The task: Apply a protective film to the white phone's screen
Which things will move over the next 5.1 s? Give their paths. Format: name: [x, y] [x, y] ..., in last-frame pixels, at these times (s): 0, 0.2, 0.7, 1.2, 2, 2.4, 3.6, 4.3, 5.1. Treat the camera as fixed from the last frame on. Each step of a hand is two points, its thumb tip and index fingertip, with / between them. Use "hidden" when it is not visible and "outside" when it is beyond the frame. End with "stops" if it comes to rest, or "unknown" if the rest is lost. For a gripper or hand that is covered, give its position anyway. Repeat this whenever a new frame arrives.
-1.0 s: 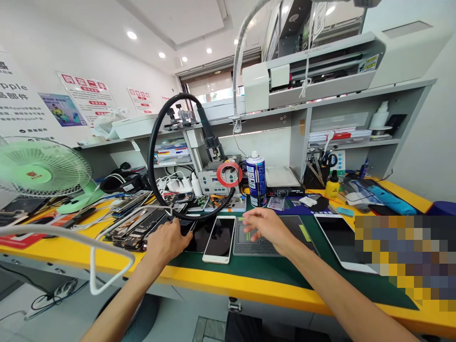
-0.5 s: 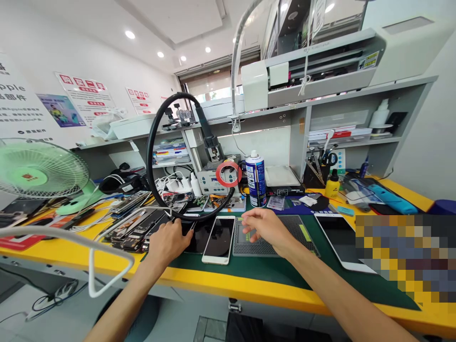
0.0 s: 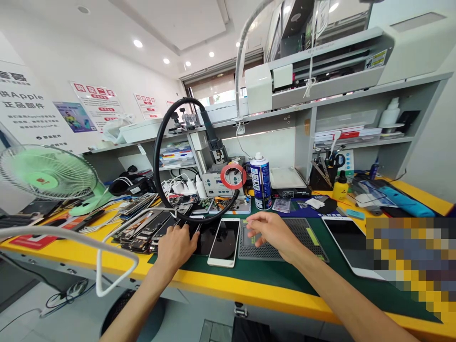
left hand: [196, 231]/[188, 235] [197, 231]/[189, 232] [155, 247]/[155, 240] [159, 245]/[157, 239] [158, 244]/[159, 239] [163, 243]/[155, 237] [164, 240]/[158, 232] [162, 243]/[154, 235] [167, 242]/[159, 229]
right hand: [249, 223]/[246, 224] [249, 223]/[246, 224] [226, 214]/[226, 216] [183, 203]/[188, 202] [181, 209]/[186, 206] [180, 210]/[185, 209] [172, 209]/[176, 205] [167, 209]/[171, 206] [226, 200]/[225, 201]

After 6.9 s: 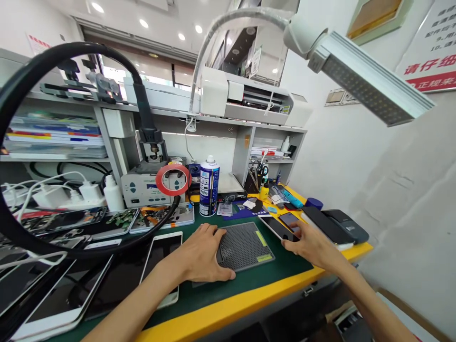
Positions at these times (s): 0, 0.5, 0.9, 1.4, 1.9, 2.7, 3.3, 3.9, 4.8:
white phone with black screen: [278, 229] [230, 244] [222, 247] [223, 246] [224, 246] [225, 245] [224, 245] [223, 249] [223, 249]
small white cleaning wipe: [249, 203] [249, 203] [249, 203] [249, 203] [249, 203] [249, 203] [248, 203] [236, 220] [226, 227]
left hand: [236, 279]/[228, 231] [200, 209]/[205, 206] [197, 216]/[204, 215] [216, 269]/[214, 224] [215, 264]/[213, 231] [221, 253]/[217, 234] [222, 249]/[217, 233] [225, 222]/[222, 215] [222, 222]/[227, 224]
right hand: [284, 238]/[289, 228] [252, 266]/[239, 234] [243, 261]/[228, 237] [236, 244]/[221, 222] [246, 205]/[242, 204] [257, 194]/[254, 195] [253, 206]/[253, 210] [240, 214]/[241, 218] [231, 222]/[227, 223]

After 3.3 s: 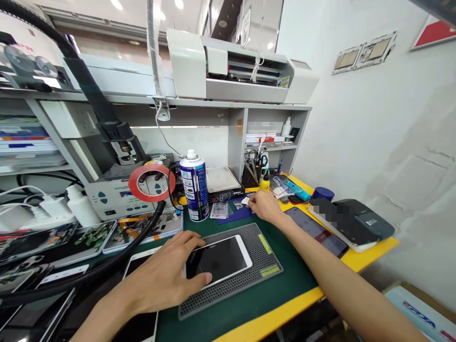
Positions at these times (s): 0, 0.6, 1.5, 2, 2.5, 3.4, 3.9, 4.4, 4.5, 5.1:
small white cleaning wipe: [247, 200] [228, 228] [215, 239] [216, 241] [213, 238] [238, 262] [234, 263] [235, 245] stops
left hand: [210, 272]/[207, 245] [211, 238]/[210, 225] [208, 238]/[216, 238] [204, 245]/[214, 248] [200, 247]/[212, 247] [192, 240]/[202, 237] [192, 241]/[202, 238] [197, 265]/[203, 240] [198, 285]/[201, 241] [190, 299]/[197, 247]
right hand: [252, 204]/[252, 209] [231, 224]/[234, 227] [220, 236]/[216, 235] [218, 245]/[217, 246] [215, 239]/[212, 244] [252, 283]/[235, 267] [252, 295]/[233, 268] [244, 286]/[232, 252] [241, 279]/[232, 247] [249, 294]/[237, 256]

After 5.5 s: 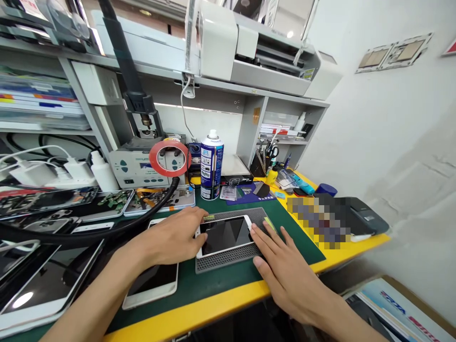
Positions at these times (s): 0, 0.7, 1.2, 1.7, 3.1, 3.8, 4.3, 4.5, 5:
small white cleaning wipe: [250, 228] hidden hidden [210, 224] [203, 233] [242, 229] [252, 233] [238, 236] [193, 245]
left hand: [207, 232]/[209, 219] [199, 212]/[210, 205] [198, 209]/[209, 204] [196, 207]/[208, 202] [196, 209]/[208, 203] [197, 210]/[207, 204] [199, 212]/[208, 208] stops
right hand: [257, 261]/[248, 230] [236, 242]/[237, 217] [187, 262]/[194, 226] [204, 258]/[206, 229] [190, 273]/[198, 236] [238, 261]/[237, 231] [249, 267]/[247, 237] [231, 274]/[231, 240] [180, 294]/[187, 249]

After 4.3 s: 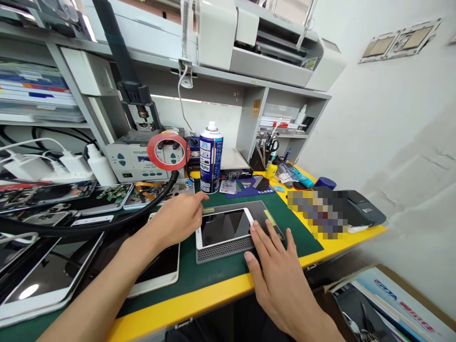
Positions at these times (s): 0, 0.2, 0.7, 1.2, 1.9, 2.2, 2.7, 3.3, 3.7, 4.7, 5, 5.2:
small white cleaning wipe: [252, 225] [238, 228] [194, 236] [215, 231] [254, 225] [247, 211] [246, 207] [249, 214] hidden hidden hidden hidden
right hand: [249, 257]/[247, 229] [232, 264]/[231, 232] [181, 283]/[188, 241] [210, 274]/[209, 236] [254, 253]/[249, 227] [246, 234]/[245, 213] [242, 227]/[242, 207] [251, 245]/[247, 220] [240, 225]/[241, 206] [180, 246]/[189, 213] [178, 253]/[188, 219] [180, 262]/[188, 226]

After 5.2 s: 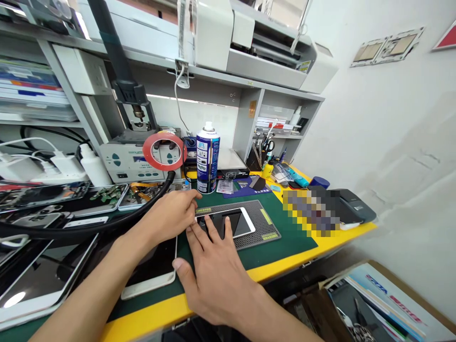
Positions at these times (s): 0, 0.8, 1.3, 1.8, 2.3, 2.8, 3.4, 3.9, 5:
small white cleaning wipe: hidden [208, 231] [247, 223] [244, 211] [226, 215] [214, 222] [242, 224] [235, 212] [243, 210]
right hand: [177, 261]/[185, 225] [201, 276]/[202, 237] [247, 256]/[243, 227] [243, 238]/[241, 216] [219, 242]/[222, 217] [209, 253]/[210, 225] [241, 253]/[237, 227] [232, 233]/[230, 215] [244, 238]/[241, 215]

